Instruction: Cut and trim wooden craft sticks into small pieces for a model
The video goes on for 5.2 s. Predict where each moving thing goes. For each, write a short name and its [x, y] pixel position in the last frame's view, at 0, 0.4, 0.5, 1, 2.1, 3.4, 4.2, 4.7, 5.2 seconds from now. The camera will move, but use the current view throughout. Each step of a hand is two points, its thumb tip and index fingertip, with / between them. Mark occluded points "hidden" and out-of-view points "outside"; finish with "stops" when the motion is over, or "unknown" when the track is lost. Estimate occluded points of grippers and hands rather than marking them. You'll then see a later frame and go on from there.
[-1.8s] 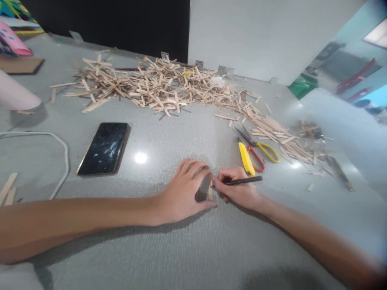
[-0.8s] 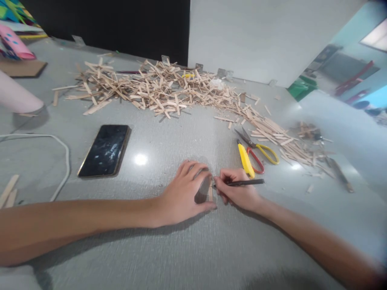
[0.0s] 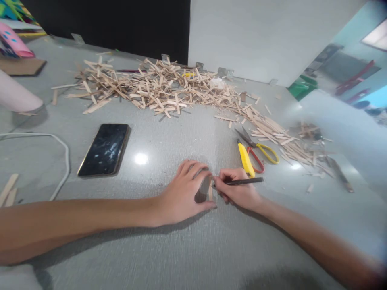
black pencil: [238, 182] [239, 182] [239, 182] [239, 183] [238, 184] [238, 184] [238, 184] [245, 186] [217, 192]
wooden craft stick: [210, 193] [210, 192] [210, 192] [210, 193] [210, 192] [210, 192] [210, 192] [211, 196] [206, 185]
left hand: [217, 208]/[213, 178] [217, 208]/[213, 178] [218, 208]/[214, 178] [218, 208]/[214, 177] [217, 208]/[213, 177] [217, 209]/[213, 177] [217, 209]/[213, 177] [208, 177]/[212, 178] [186, 97]/[216, 117]
right hand: [211, 179]/[223, 192] [211, 180]/[225, 192] [210, 180]/[225, 192] [210, 181]/[226, 193] [211, 180]/[224, 192] [212, 182]/[226, 194] [211, 182]/[225, 194] [214, 175]/[220, 183] [219, 179]/[200, 165]

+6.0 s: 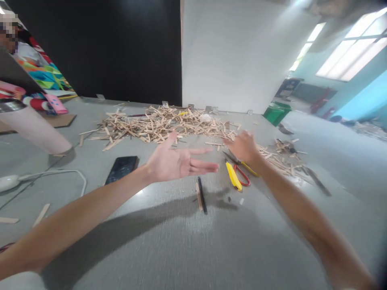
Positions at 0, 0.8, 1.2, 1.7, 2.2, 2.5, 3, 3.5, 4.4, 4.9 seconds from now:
black pencil: [202, 194] [202, 194] [202, 194] [202, 194] [213, 174] [216, 170] stops
yellow utility knife: [233, 176] [233, 176] [233, 180] [236, 174] [237, 189] [245, 192] [239, 195] [233, 198] stops
wooden craft stick: [199, 197] [199, 197] [199, 197] [199, 194] [200, 197] [203, 199] [208, 203] stops
left hand: [186, 133]/[215, 151] [196, 167]/[199, 174] [197, 187]/[201, 193] [194, 209]/[206, 200] [200, 228]/[205, 217] [206, 229]/[212, 214] [210, 230]/[213, 208] [210, 232]/[215, 203] [211, 235]/[221, 207] [211, 236]/[218, 209]

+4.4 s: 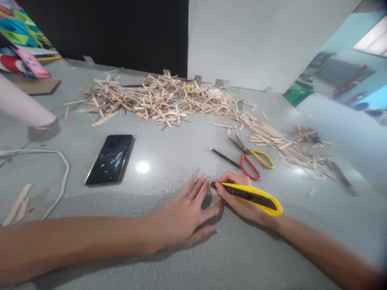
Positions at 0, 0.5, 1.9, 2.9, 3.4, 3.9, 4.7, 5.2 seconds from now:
yellow utility knife: [248, 197] [248, 197] [247, 207] [250, 209] [250, 206] [248, 206] [250, 215] [250, 205]
left hand: [215, 230]/[228, 201] [214, 231]/[224, 202] [213, 235]/[223, 206] [212, 234]/[223, 207] [213, 235]/[223, 206] [212, 236]/[221, 207] [215, 235]/[220, 207] [214, 232]/[223, 206]
right hand: [216, 184]/[219, 192] [216, 185]/[220, 192] [217, 190]/[222, 198] [218, 190]/[223, 198] [218, 187]/[220, 194] [217, 187]/[220, 193] [219, 192]/[221, 200] [219, 186]/[219, 191]

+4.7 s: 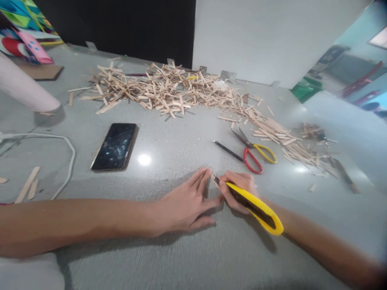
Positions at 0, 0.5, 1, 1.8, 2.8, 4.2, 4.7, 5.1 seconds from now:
yellow utility knife: [251, 205] [251, 196] [251, 195] [251, 201] [254, 202] [251, 201] stops
left hand: [216, 223]/[220, 198] [214, 220]/[224, 196] [214, 222]/[223, 197] [215, 221]/[222, 199] [213, 220]/[222, 197] [212, 217]/[220, 198] stops
right hand: [221, 183]/[223, 191] [221, 177]/[221, 182] [220, 177]/[221, 182] [221, 180]/[223, 188] [223, 179]/[224, 186] [221, 181]/[226, 190] [223, 182]/[225, 189] [220, 179]/[222, 185]

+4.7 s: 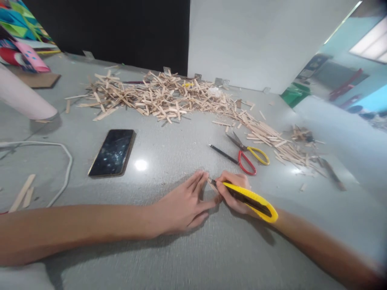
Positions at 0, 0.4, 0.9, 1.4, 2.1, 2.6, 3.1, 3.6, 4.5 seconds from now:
yellow utility knife: [246, 200] [245, 198] [244, 197] [243, 201] [255, 194] [237, 165] [247, 157] [230, 179] [229, 182]
wooden craft stick: [212, 185] [212, 186] [212, 186] [212, 186] [212, 187] [207, 196] [216, 166] [208, 180] [204, 182]
left hand: [209, 216]/[219, 198] [209, 216]/[216, 201] [209, 216]/[218, 200] [209, 217]/[215, 202] [208, 214]/[220, 194] [187, 193]/[197, 190] [204, 170]/[201, 179] [203, 180]/[195, 190] [202, 181]/[194, 191]
right hand: [218, 183]/[221, 191] [215, 181]/[217, 186] [215, 181]/[217, 187] [215, 183]/[216, 188] [221, 175]/[222, 182] [238, 161]/[230, 143] [246, 156]/[233, 143] [224, 181]/[228, 184] [230, 177]/[229, 181]

